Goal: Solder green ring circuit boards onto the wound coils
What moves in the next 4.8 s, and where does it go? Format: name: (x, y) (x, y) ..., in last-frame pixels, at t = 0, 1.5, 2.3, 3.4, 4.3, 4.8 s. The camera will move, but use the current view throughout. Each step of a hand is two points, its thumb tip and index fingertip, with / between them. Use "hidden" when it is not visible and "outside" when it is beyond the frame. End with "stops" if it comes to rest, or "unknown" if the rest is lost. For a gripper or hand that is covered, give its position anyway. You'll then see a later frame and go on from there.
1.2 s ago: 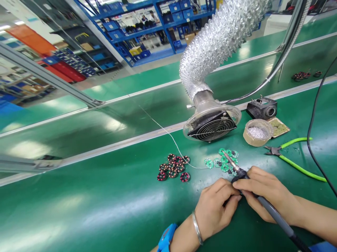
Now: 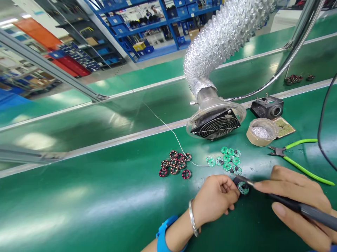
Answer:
soldering iron: (291, 204) (291, 190) (263, 198) (267, 202) (290, 212) (285, 198)
left hand: (236, 195)/(236, 196) (237, 197)/(235, 194) (233, 198)/(233, 190) (234, 195)/(235, 202) stops
right hand: (276, 204)/(256, 189) (281, 194)/(270, 182) (249, 190)/(238, 187) (256, 196)/(240, 190) (277, 214)/(265, 213) (273, 197)/(257, 185)

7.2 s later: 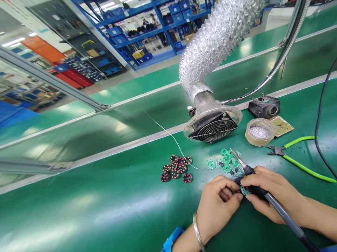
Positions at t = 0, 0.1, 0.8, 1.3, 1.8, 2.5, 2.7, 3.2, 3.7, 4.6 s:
soldering iron: (267, 195) (263, 196) (270, 192) (268, 190) (267, 191) (269, 190) (269, 189) (266, 199) (281, 189) (268, 177)
green ring circuit board with attached coil: (245, 189) (243, 190) (245, 204) (250, 217) stops
wound copper coil: (187, 178) (187, 178) (187, 178) (192, 182) (196, 186) (247, 192) (246, 191) (242, 191) stops
green ring circuit board: hidden hidden hidden (237, 172) (237, 172) (237, 172) (237, 172) (237, 172) (237, 172) (247, 171)
left hand: (239, 196)/(240, 195) (237, 195)/(237, 192) (250, 214)/(245, 213) (205, 194)/(202, 181) (195, 193)/(202, 178) (245, 200)/(252, 185) (243, 198)/(252, 183) (238, 197)/(242, 204) (246, 200)/(245, 187) (244, 198)/(246, 188)
right hand: (252, 192)/(241, 188) (251, 194)/(240, 188) (254, 189)/(243, 184) (251, 188)/(243, 181) (251, 187)/(242, 182) (253, 180)/(243, 177) (253, 179)/(243, 176) (254, 194)/(244, 194) (255, 184)/(255, 184) (251, 173)/(246, 168)

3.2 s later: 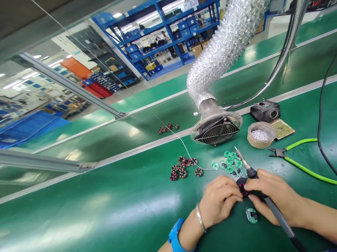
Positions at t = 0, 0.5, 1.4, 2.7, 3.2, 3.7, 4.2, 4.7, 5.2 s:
soldering iron: (266, 197) (279, 188) (268, 177) (263, 200) (274, 194) (287, 209) (285, 208) (287, 203) (263, 199)
green ring circuit board: (240, 172) (240, 172) (248, 171) (241, 187) (243, 188) (243, 188) (243, 188) stops
left hand: (239, 195)/(243, 202) (248, 199)/(247, 186) (246, 198)/(248, 187) (237, 194)/(239, 197) (236, 194)/(238, 197) stops
right hand: (255, 193)/(245, 192) (255, 183)/(255, 183) (253, 174)/(247, 169) (251, 197)/(240, 197) (262, 193)/(246, 182) (276, 214)/(261, 206) (274, 213)/(259, 205) (279, 210)/(264, 200) (250, 189)/(236, 189)

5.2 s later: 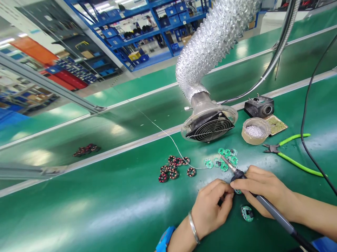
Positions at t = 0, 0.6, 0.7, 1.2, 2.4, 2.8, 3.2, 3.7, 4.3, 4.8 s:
soldering iron: (259, 197) (259, 203) (258, 203) (271, 199) hidden (285, 176) (284, 198) (279, 198) (283, 194) (273, 186)
left hand: (229, 194)/(234, 196) (233, 195)/(232, 199) (233, 195)/(230, 197) (232, 193)/(231, 197) (232, 194)/(232, 197) (233, 193)/(233, 196) (232, 194)/(233, 197) (232, 193)/(233, 197) (231, 192)/(233, 197) (241, 200)/(236, 187)
right hand: (246, 188)/(232, 188) (247, 194)/(231, 194) (246, 197)/(230, 194) (256, 196)/(239, 183) unknown

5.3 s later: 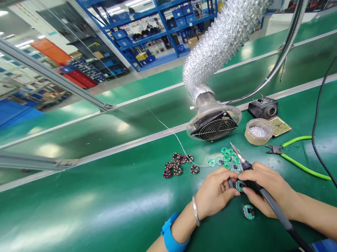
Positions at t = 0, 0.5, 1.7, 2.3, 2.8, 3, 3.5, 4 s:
soldering iron: (263, 193) (261, 194) (259, 195) (262, 189) (261, 200) (270, 195) (280, 201) (279, 201)
left hand: (240, 192)/(240, 183) (232, 185)/(234, 187) (228, 190)/(233, 188) (238, 192)/(239, 198) (234, 193)/(235, 200) (233, 195)/(235, 200) (233, 195)/(237, 199) (233, 195)/(237, 198)
right hand: (249, 187)/(239, 181) (250, 189)/(238, 184) (248, 189)/(236, 181) (249, 189)/(238, 180) (249, 194)/(236, 193) (257, 192)/(241, 183) (270, 202)/(255, 198) (269, 201)/(258, 201)

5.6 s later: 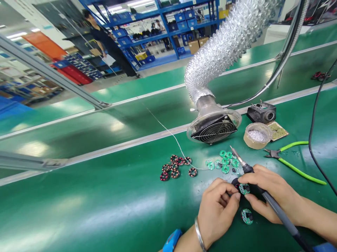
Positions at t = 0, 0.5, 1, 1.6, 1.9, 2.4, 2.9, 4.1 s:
soldering iron: (265, 195) (265, 196) (263, 194) (263, 195) (263, 194) (264, 195) (260, 201) (263, 193)
left hand: (236, 195)/(239, 199) (233, 193)/(236, 195) (234, 193)/(237, 195) (235, 195)/(236, 201) (229, 195)/(233, 195) (232, 196)/(234, 199) (231, 197)/(234, 204) (230, 198)/(236, 201)
right hand: (251, 192)/(241, 185) (250, 192)/(239, 186) (248, 193)/(238, 186) (248, 192)/(239, 189) (248, 192)/(239, 188) (248, 194)/(239, 188) (248, 195)/(236, 191) (247, 192)/(238, 185)

